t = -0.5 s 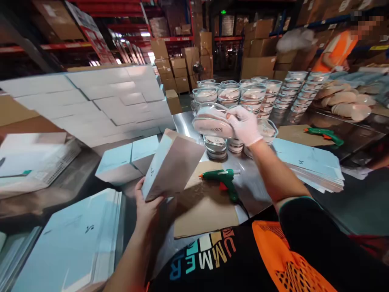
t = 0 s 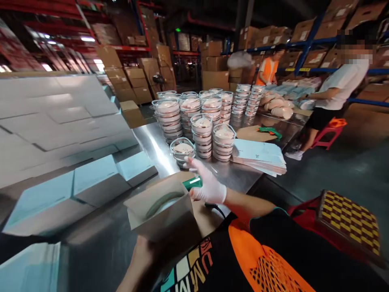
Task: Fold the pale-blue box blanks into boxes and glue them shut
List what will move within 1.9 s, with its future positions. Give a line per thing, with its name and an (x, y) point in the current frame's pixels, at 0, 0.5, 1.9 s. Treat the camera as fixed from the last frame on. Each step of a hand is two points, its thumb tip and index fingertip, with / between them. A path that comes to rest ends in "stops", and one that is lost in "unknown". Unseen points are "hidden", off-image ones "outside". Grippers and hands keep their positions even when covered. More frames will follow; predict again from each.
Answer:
pale-blue cardboard box: (163, 216) (157, 218) (165, 200)
green hot glue gun: (193, 184) (193, 184) (196, 169)
left hand: (169, 230)/(158, 227) (152, 229)/(141, 217) (158, 205)/(150, 197)
right hand: (180, 193)/(180, 158) (169, 197)/(169, 179) (190, 181)/(193, 183)

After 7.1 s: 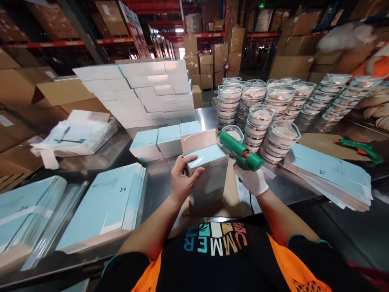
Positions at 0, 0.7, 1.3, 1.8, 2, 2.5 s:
pale-blue cardboard box: (207, 173) (212, 174) (207, 178) (151, 103) (186, 137) (216, 174)
green hot glue gun: (239, 152) (230, 173) stops
round clear-lidded container: (233, 134) (233, 134) (233, 134) (231, 134) (235, 124) (220, 158)
left hand: (203, 166)/(196, 158) (204, 170)/(201, 163) (206, 180)/(205, 170) (165, 149)/(145, 131) (181, 165)/(168, 152) (203, 192)/(195, 176)
right hand: (231, 163)/(235, 166) (222, 156)/(218, 148) (217, 177)/(210, 168) (236, 139)/(235, 136) (240, 128)/(238, 128) (230, 149)/(228, 143)

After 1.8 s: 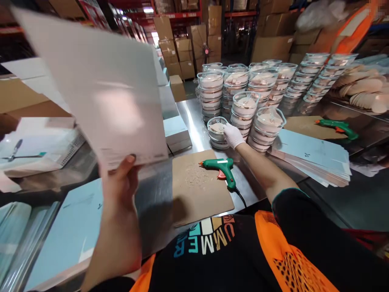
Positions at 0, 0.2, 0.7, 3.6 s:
pale-blue cardboard box: (106, 101) (167, 137) (206, 172) (195, 180)
round clear-lidded container: (218, 127) (221, 115) (203, 159) hidden
left hand: (136, 158)/(109, 138) (164, 169)/(148, 156) (195, 193)/(185, 177) (181, 179)/(179, 170)
right hand: (223, 132)/(222, 129) (226, 120)/(224, 120) (213, 149)/(211, 141) (213, 157)/(210, 154)

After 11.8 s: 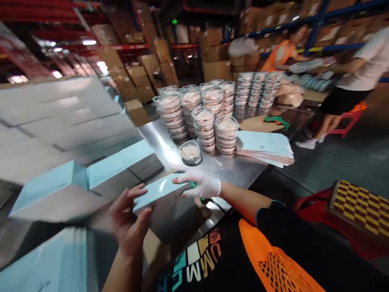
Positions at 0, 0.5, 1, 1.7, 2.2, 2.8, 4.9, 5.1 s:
pale-blue cardboard box: (170, 207) (154, 209) (162, 207) (169, 204) (162, 207) (144, 218) (172, 191) (173, 190)
green hot glue gun: (204, 199) (204, 199) (204, 199) (204, 199) (204, 199) (204, 199) (204, 161) (203, 174)
round clear-lidded container: (190, 152) (190, 152) (191, 144) (164, 199) hidden hidden hidden hidden
left hand: (153, 204)/(141, 196) (148, 206)/(136, 181) unknown
right hand: (180, 197)/(174, 183) (171, 169)/(165, 151) (199, 140)/(198, 143) (187, 207)/(177, 182) (178, 183)/(175, 167) (172, 206)/(161, 188) (200, 162)/(202, 171) (202, 159)/(202, 162)

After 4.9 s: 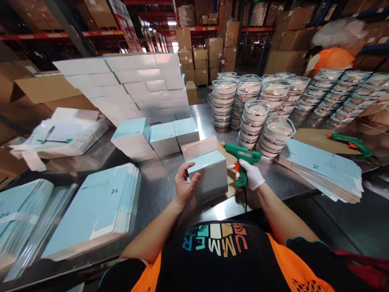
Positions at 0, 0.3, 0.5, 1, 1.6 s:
pale-blue cardboard box: (207, 172) (207, 172) (210, 174) (206, 177) (215, 167)
green hot glue gun: (242, 158) (236, 170) (238, 163) (238, 163) hidden
left hand: (198, 173)/(194, 164) (196, 171)/(193, 163) (200, 175)/(198, 166) (198, 177)/(201, 173) (198, 180)/(199, 171)
right hand: (237, 157)/(235, 167) (239, 155)/(237, 158) (218, 157)/(215, 150) (217, 176)/(213, 171) (231, 149)/(237, 138)

